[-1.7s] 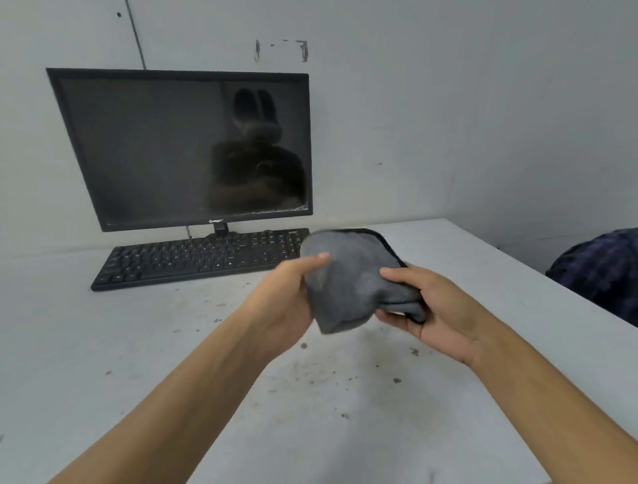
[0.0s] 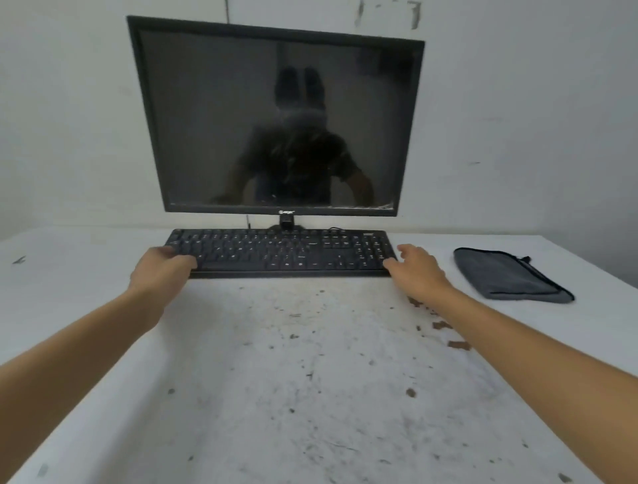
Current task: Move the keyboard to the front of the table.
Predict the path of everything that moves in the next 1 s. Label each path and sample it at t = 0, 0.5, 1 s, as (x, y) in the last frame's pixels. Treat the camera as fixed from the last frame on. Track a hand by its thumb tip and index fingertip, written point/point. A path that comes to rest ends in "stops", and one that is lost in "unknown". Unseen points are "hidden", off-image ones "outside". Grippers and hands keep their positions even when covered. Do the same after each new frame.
black keyboard: (282, 251) (269, 257) (235, 351)
right hand: (387, 259)/(395, 249) (373, 247)/(384, 257) (404, 289)/(412, 302)

